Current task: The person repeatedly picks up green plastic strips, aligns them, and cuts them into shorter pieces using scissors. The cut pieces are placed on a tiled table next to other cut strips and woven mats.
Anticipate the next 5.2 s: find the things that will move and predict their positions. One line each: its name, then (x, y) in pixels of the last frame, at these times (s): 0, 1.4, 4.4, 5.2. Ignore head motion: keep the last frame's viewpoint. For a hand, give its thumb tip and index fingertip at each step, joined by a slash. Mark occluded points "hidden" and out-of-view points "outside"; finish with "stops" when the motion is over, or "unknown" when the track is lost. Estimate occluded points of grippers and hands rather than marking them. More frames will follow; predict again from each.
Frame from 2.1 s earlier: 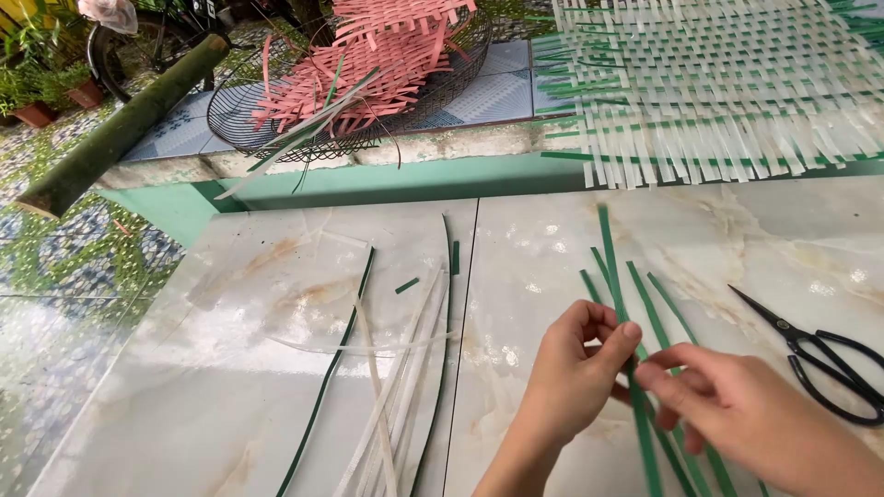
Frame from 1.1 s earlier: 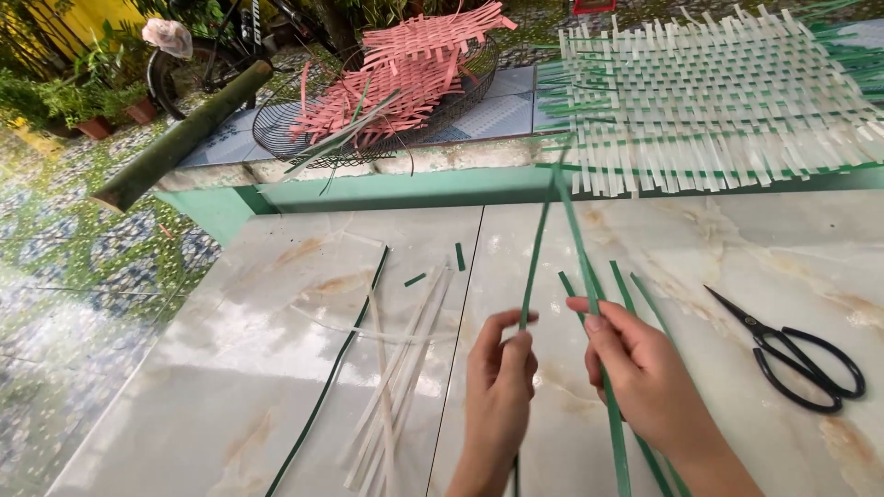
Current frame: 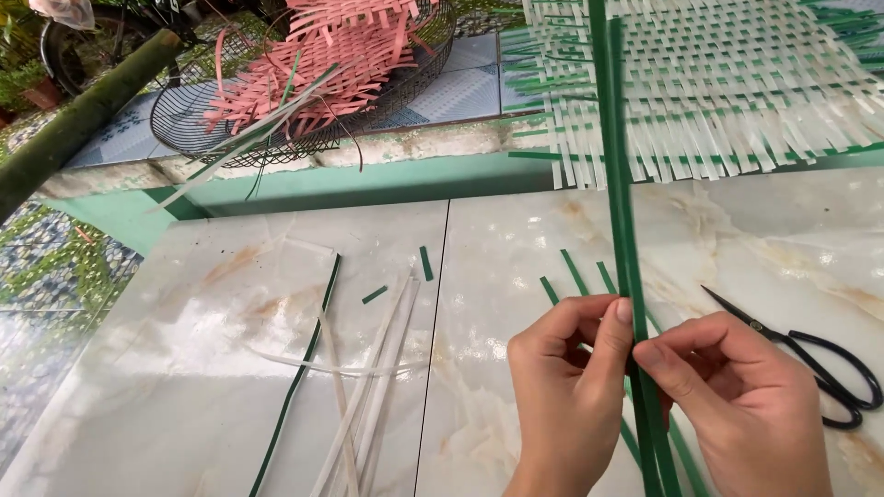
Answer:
green plastic strip: (633, 290) (537, 330) (635, 394) (588, 366)
green plastic strip: (620, 248) (513, 300) (660, 402) (653, 362)
left hand: (626, 306)/(636, 317) (500, 280)/(525, 292) (600, 471)/(654, 390) (570, 382)/(589, 381)
right hand: (642, 346)/(651, 362) (566, 430)/outside unknown

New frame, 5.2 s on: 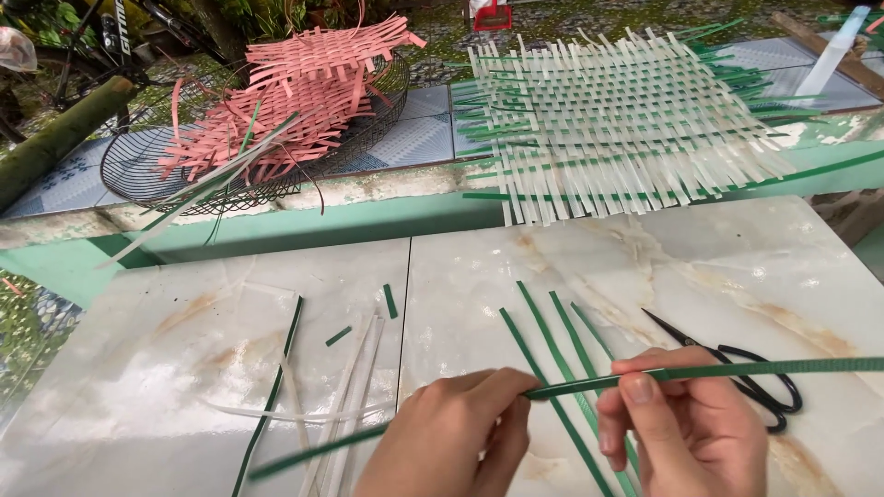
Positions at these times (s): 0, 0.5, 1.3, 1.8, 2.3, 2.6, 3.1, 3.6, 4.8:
black scissors: (721, 362) (721, 362) (704, 362) (662, 379) (592, 417) (591, 412) stops
green plastic strip: (539, 393) (488, 409) (378, 427) (354, 445) (370, 448) (378, 453) (369, 455) (371, 458) (383, 448)
green plastic strip: (587, 385) (564, 385) (495, 373) (462, 358) (490, 375) (511, 382) (504, 389) (501, 393) (487, 404)
left hand: (523, 410)/(540, 407) (531, 405)/(527, 423) (486, 391)/(487, 407) (457, 360)/(470, 391) (488, 375)/(501, 401) (508, 384)/(520, 414) (506, 392)/(512, 426) (510, 395)/(491, 430) (515, 395)/(486, 429)
right hand: (631, 374)/(617, 374) (584, 386)/(559, 386) (721, 380)/(733, 370) (664, 409)/(627, 391) (577, 459)/(603, 461) (599, 448)/(581, 438) (584, 452)/(592, 463) (557, 435)/(597, 456) (545, 422)/(588, 454)

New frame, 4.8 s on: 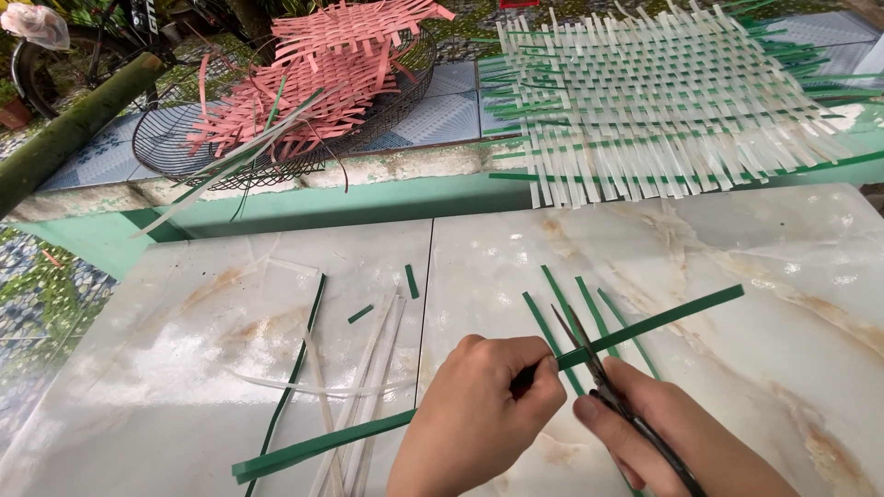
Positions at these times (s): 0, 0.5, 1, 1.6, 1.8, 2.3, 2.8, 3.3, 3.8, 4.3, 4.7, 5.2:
black scissors: (610, 395) (604, 394) (778, 364) (789, 372) stops
green plastic strip: (407, 417) (407, 415) (391, 428) (405, 439) (578, 364) (616, 354) (611, 378) (635, 367) (681, 362) (634, 371) (666, 326) (697, 308)
green plastic strip: (511, 380) (414, 414) (395, 427) (409, 436) (584, 357) (611, 355) (604, 382) (612, 407) (612, 407) (612, 407) (612, 407) hidden
long green plastic strip: (291, 382) (291, 382) (291, 382) (291, 382) (291, 382) (291, 382) (260, 431) (221, 449) (134, 487) (434, 430) (658, 360) (691, 324)
left hand: (541, 372)/(510, 404) (537, 368)/(514, 401) (514, 367)/(496, 401) (536, 374)/(541, 411) (558, 371)/(607, 409) (521, 314)/(446, 243) (291, 443)/(277, 427) (234, 430)/(235, 442) outside/(136, 483) (439, 437)/(435, 437) (648, 374)/(643, 380) (686, 373)/(679, 386)
right hand: (568, 401)/(612, 435) (564, 386)/(617, 419) (740, 385)/(779, 374) (753, 349)/(749, 320) (700, 454)/(666, 405) (613, 380)/(614, 372) (606, 381)/(610, 374) (626, 359)/(612, 352) (670, 326)/(642, 330) (631, 360)/(604, 355) (667, 336)/(655, 325) (707, 320)/(696, 292)

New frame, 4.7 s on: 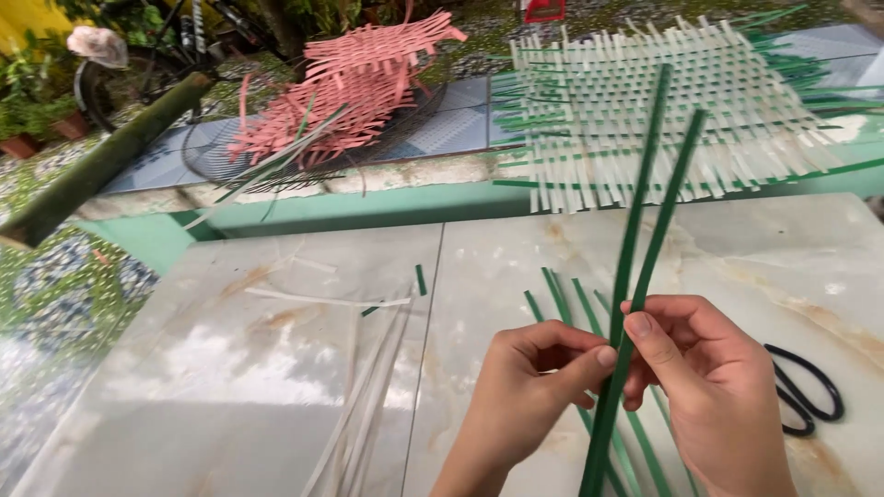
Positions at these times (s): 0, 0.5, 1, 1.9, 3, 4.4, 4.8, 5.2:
green plastic strip: (635, 315) (672, 303) (586, 318) (625, 312) (552, 316) (547, 348) stops
long green plastic strip: (616, 338) (645, 306) (562, 285) (610, 301) (549, 327) (547, 353) stops
left hand: (612, 354)/(610, 360) (647, 354)/(642, 367) (565, 291)/(561, 297) (610, 371)/(596, 379) (541, 276)/(546, 251) (435, 270)/(487, 268) stops
right hand: (635, 323)/(628, 315) (678, 313)/(673, 289) (597, 342)/(589, 326) (629, 330)/(627, 312) (573, 357)/(553, 358) (596, 374)/(578, 385) (602, 373)/(581, 383) (602, 371)/(583, 390)

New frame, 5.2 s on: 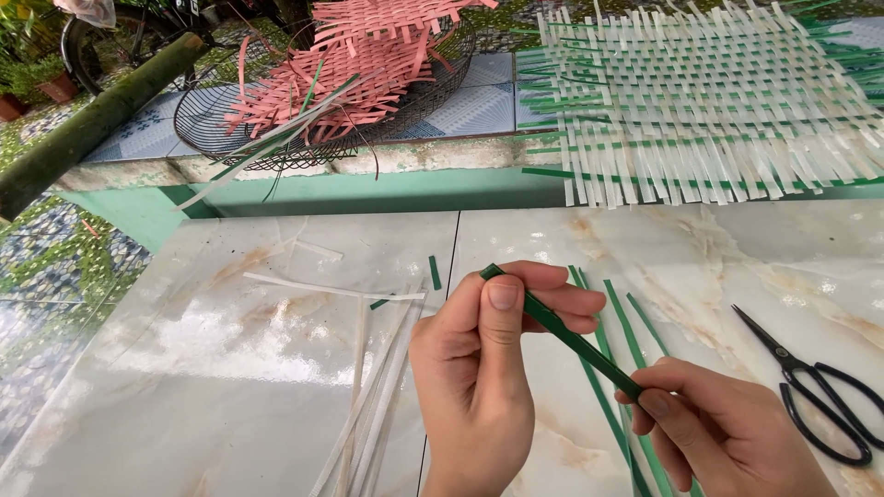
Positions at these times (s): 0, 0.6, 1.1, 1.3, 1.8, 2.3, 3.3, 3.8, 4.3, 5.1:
green plastic strip: (610, 373) (608, 372) (609, 370) (610, 369) (636, 360) (662, 368) (692, 396) (682, 373) (658, 343) (670, 368)
long green plastic strip: (628, 387) (628, 387) (630, 387) (630, 386) (664, 384) (689, 392) (737, 421) (737, 380) (732, 330) (750, 356)
left hand: (496, 284)/(560, 287) (490, 279)/(554, 283) (493, 278)/(552, 278) (493, 278)/(552, 278) (466, 268)/(514, 223) (638, 335)/(646, 375) (710, 393)/(658, 407) (617, 385)/(618, 408) (594, 360)/(595, 398) (606, 379)/(600, 421)
right hand: (651, 392)/(626, 410) (644, 399)/(618, 398) (647, 398)/(620, 400) (644, 394)/(619, 403) (671, 397)/(657, 413) (697, 400)/(673, 418) (691, 410)/(694, 432) (684, 401)/(688, 335) (828, 366)/(770, 301) outside/(863, 319)

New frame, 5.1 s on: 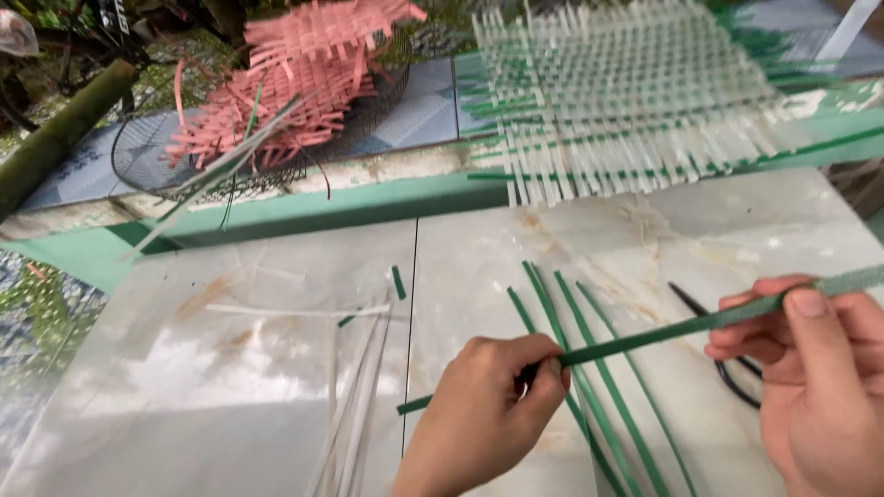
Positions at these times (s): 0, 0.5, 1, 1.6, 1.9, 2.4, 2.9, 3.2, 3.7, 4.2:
green plastic strip: (608, 349) (599, 334) (590, 339) (585, 340) (588, 341) (598, 353) (598, 354) (581, 348) (568, 374) (546, 356)
long green plastic strip: (670, 331) (671, 319) (659, 322) (652, 325) (654, 329) (650, 343) (642, 350) (608, 357) (620, 366) (593, 343)
left hand: (551, 368)/(550, 406) (513, 357)/(518, 388) (507, 358)/(512, 389) (497, 360)/(508, 389) (499, 364)/(504, 380) (590, 362)/(583, 367) (586, 360)/(584, 385) (543, 364)/(585, 359) (611, 389)/(609, 363) (543, 357)/(551, 369)
right hand: (795, 290)/(761, 286) (843, 280)/(774, 282) (823, 290)/(770, 281) (820, 289)/(767, 288) (812, 300)/(770, 291) (746, 317)/(708, 321) (726, 334)/(688, 334) (681, 424)/(642, 377) (720, 332)/(679, 334) (671, 328)/(642, 323)

